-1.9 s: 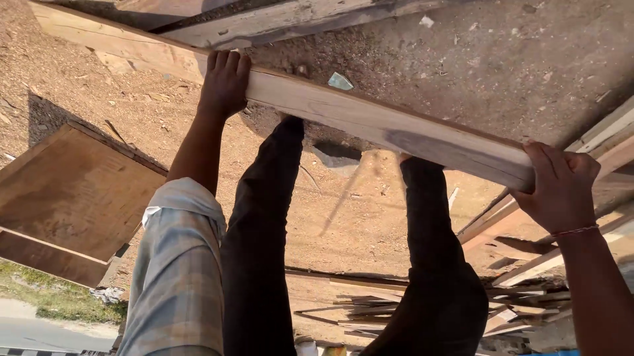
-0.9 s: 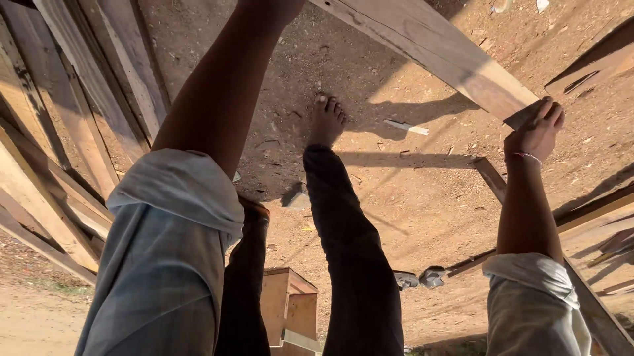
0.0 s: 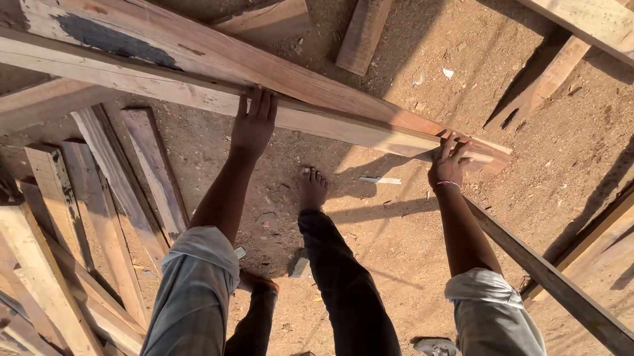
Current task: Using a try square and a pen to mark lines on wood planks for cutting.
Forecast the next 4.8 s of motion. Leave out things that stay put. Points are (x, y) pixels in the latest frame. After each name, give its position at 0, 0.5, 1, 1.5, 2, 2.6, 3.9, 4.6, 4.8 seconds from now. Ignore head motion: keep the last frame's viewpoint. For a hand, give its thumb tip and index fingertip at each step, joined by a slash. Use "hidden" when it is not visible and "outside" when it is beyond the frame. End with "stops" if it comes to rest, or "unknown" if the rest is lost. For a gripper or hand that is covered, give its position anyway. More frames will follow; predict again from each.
pale flat plank: (228, 99) (237, 121) stops
grey-brown plank with knot hole: (119, 178) (119, 178) (119, 178) (119, 178) (119, 178) (185, 230) (182, 310) (263, 118) (282, 125)
left hand: (270, 119)/(271, 97) (245, 261)/(231, 230) (184, 329)/(152, 322) outside/(197, 350) (211, 324)/(184, 325) (218, 286)/(193, 283) (122, 316)/(118, 303) (161, 121)/(154, 110) (197, 211)/(179, 184)
right hand: (435, 160)/(452, 134) (348, 211)/(371, 180) (257, 262)/(255, 227) (206, 303)/(194, 271) (183, 264)/(155, 245) (171, 206)/(161, 213) (283, 277)/(260, 252) (335, 154)/(333, 126) (345, 160)/(332, 133)

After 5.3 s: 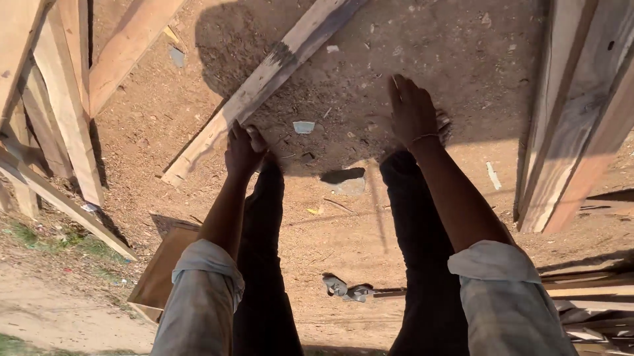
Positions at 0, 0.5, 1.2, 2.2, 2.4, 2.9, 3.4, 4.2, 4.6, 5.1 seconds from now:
two-tone plank with black smudge: (272, 71) (278, 85) (331, 115) (632, 93) stops
pale thick plank with yellow stain: (15, 44) (15, 44) (15, 44) (15, 44) (15, 44) (15, 44) (41, 39) (180, 169) (250, 65) (588, 34)
left hand: (263, 141)/(233, 121) (248, 131)/(231, 108) (309, 105)/(320, 89) (338, 145)/(344, 113) (283, 141)/(277, 113) (170, 138)/(147, 116) (187, 188)/(160, 174) (227, 183)/(233, 131) (355, 159)/(413, 122) (572, 118)/(583, 111)
right hand: (398, 109)/(393, 77) (342, 50)/(330, 35) (461, 183)/(485, 157) (506, 178)/(537, 156) (455, 172)/(477, 145) outside outside (448, 196)/(445, 134) (507, 243)/(533, 216) (522, 252)/(557, 240)

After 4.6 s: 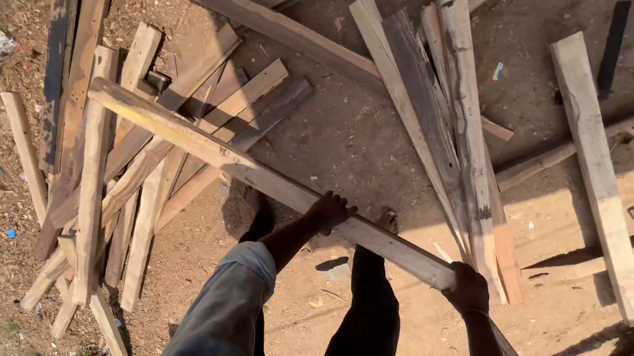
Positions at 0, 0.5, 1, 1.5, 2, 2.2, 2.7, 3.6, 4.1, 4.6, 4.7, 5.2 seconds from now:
pale thick plank with yellow stain: (267, 183) (434, 159) (440, 181) stops
long rough-sawn beam: (92, 173) (92, 173) (92, 173) (92, 173) (92, 173) (92, 173) (98, 167) (220, 226) (294, 199) (462, 176) (468, 188) (486, 124)
left hand: (325, 230)/(354, 206) (455, 201)/(461, 197) (361, 215)/(379, 198) (239, 234)/(224, 211) (203, 178)/(183, 165) (263, 191)/(260, 187) (261, 192)/(261, 189) (230, 251)/(234, 228) (329, 241)/(344, 224) (459, 169)/(470, 164) (454, 174)/(466, 168) (268, 209)/(262, 191)
right hand: (445, 289)/(453, 265) (475, 308)/(498, 294) (455, 274)/(469, 262) (364, 234)/(366, 217) (328, 213)/(329, 196) (329, 214)/(331, 198) (331, 217)/(337, 204) (311, 275)/(310, 239) (438, 312)/(452, 280) (458, 275)/(483, 267) (456, 267)/(479, 259) (411, 241)/(419, 222)

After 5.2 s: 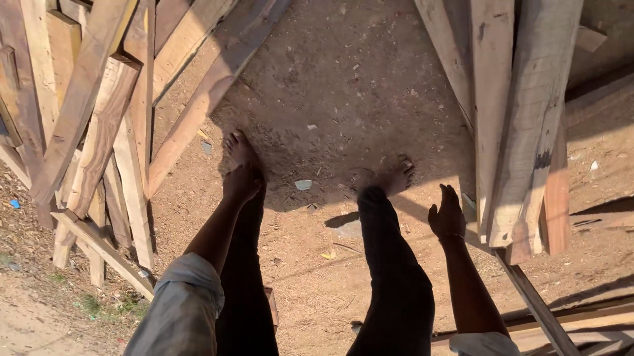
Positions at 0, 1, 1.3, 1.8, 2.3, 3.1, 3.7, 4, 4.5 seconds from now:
wavy-grained plank: (99, 148) (74, 144) (67, 188) (98, 238) (149, 254) (302, 159) (509, 59) (521, 33) (521, 33)
left hand: (260, 180)/(250, 158) (137, 83)/(126, 74) (168, 146)/(163, 127) (251, 217)/(241, 192) (218, 268)/(185, 205) (344, 178)/(362, 163) (518, 85)/(547, 70) (401, 164)/(424, 150) (237, 197)/(224, 167)
right hand: (432, 204)/(443, 181) (309, 189)/(312, 172) (253, 186)/(261, 152) (236, 240)/(261, 190) (305, 255)/(323, 261) (535, 267)/(525, 258) (500, 228)/(498, 225) (488, 214)/(489, 204) (377, 170)/(385, 154)

